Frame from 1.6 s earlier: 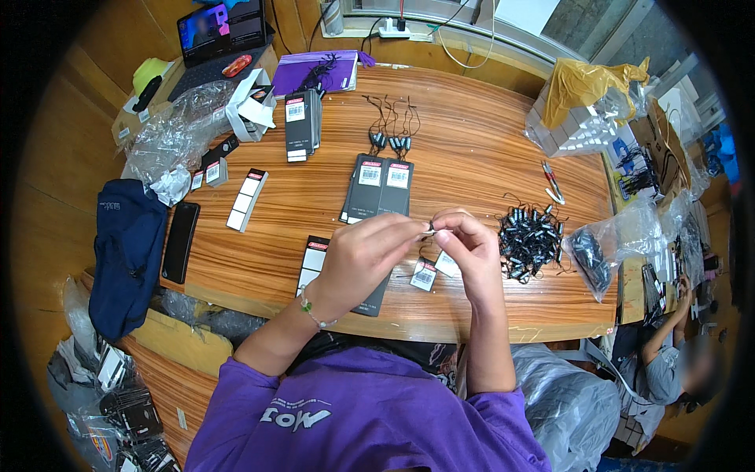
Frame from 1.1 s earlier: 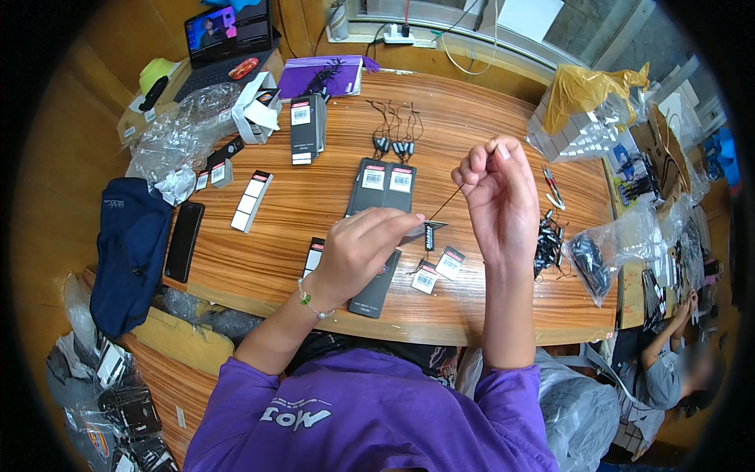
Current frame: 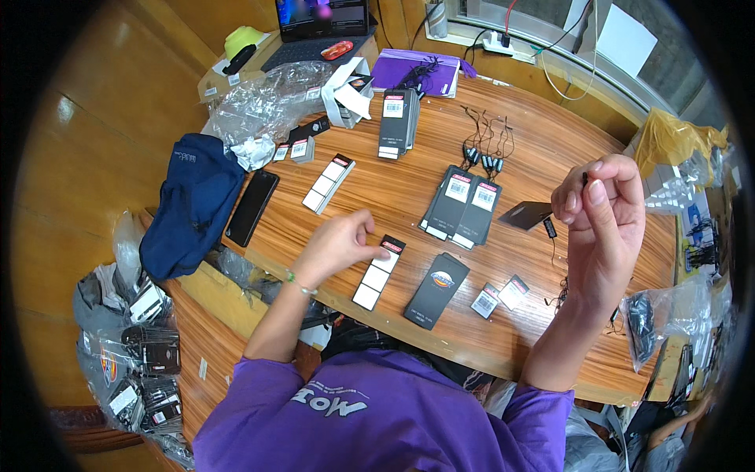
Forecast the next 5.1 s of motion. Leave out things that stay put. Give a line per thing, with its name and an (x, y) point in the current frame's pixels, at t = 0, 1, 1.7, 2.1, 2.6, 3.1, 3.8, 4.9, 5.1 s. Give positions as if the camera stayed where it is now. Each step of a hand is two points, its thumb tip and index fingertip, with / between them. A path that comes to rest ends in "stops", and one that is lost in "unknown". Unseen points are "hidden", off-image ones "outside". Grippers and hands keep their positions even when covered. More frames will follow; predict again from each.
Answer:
black hang tag with barcode label and string: (526, 215) (503, 253) (509, 234) (493, 230) (501, 238) (487, 240) (466, 244) (485, 233) (486, 241)
long narrow tag with white panels: (377, 273) (391, 245) (502, 180) (513, 177) hidden hidden (461, 122) (536, 267) (507, 248)
left hand: (379, 247)/(365, 234) (386, 224)/(379, 212) (479, 186)/(480, 169) (481, 186)/(493, 174) (478, 191)/(501, 175) (479, 193)/(510, 177) (483, 204)/(502, 191) (498, 219)/(504, 202) (512, 234)/(513, 205)
right hand: (592, 185)/(593, 168) (525, 197)/(529, 171) (513, 182)/(521, 160) (519, 185)/(525, 166) (522, 187)/(526, 169) (525, 189)/(536, 172) (523, 183)/(516, 178) (585, 164)/(578, 155) (590, 159)/(580, 150)

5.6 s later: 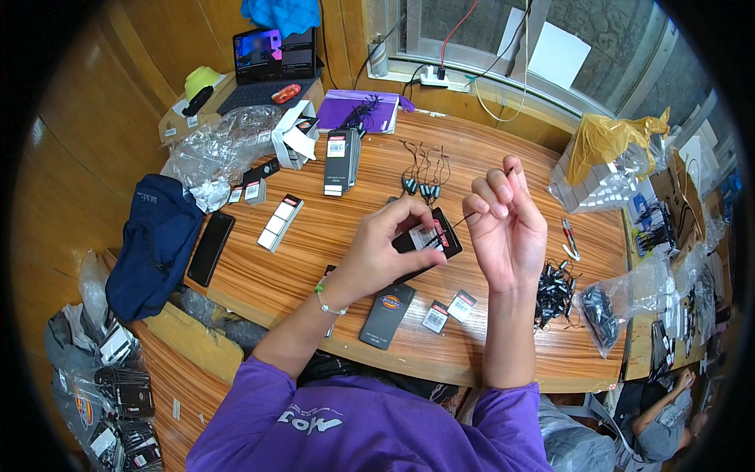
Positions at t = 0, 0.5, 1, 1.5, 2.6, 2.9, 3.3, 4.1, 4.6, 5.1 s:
black hang tag with barcode label and string: (427, 240) (432, 261) (422, 244) (418, 245) (408, 243) (413, 232) (382, 233) (392, 240) (392, 235) (391, 233)
long narrow tag with white panels: hidden hidden hidden hidden hidden hidden (359, 264) (382, 262) stops
left hand: (434, 246)/(429, 225) (415, 218)/(416, 205) (412, 212)/(416, 200) (413, 211)/(417, 200) (404, 179)/(406, 168) (405, 207)/(397, 173) (386, 217)/(394, 187) (419, 222)/(421, 204) (398, 226)/(402, 195) (397, 223)/(397, 198)
right hand: (519, 173)/(513, 156) (466, 208)/(470, 186) (438, 218)/(444, 199) (436, 219)/(441, 202) (420, 194)/(401, 212) (442, 171)/(423, 187) (447, 141)/(427, 148) (460, 115)/(448, 120) (430, 193)/(434, 178) (424, 219)/(426, 202)

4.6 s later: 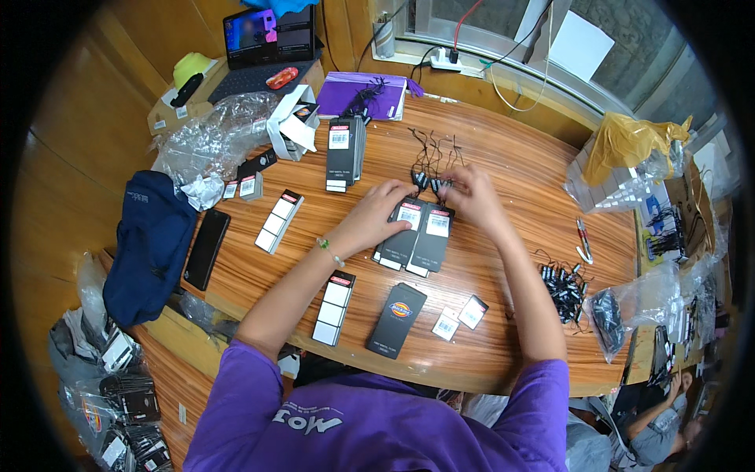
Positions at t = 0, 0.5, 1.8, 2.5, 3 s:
black Dickies logo card: (396, 320) (396, 320) (396, 320) (402, 326) (419, 328)
small clear barcode tag with red header: (473, 312) (473, 312) (472, 314) (446, 341) (421, 318)
left hand: (408, 224)/(413, 189) (407, 220)/(407, 192) (396, 321)/(401, 283) (400, 308)/(403, 290) (411, 311)/(414, 293)
right hand: (443, 188)/(447, 171) (436, 216)/(438, 198) (471, 321)/(489, 304) (452, 332)/(459, 308) (543, 333)/(544, 329)

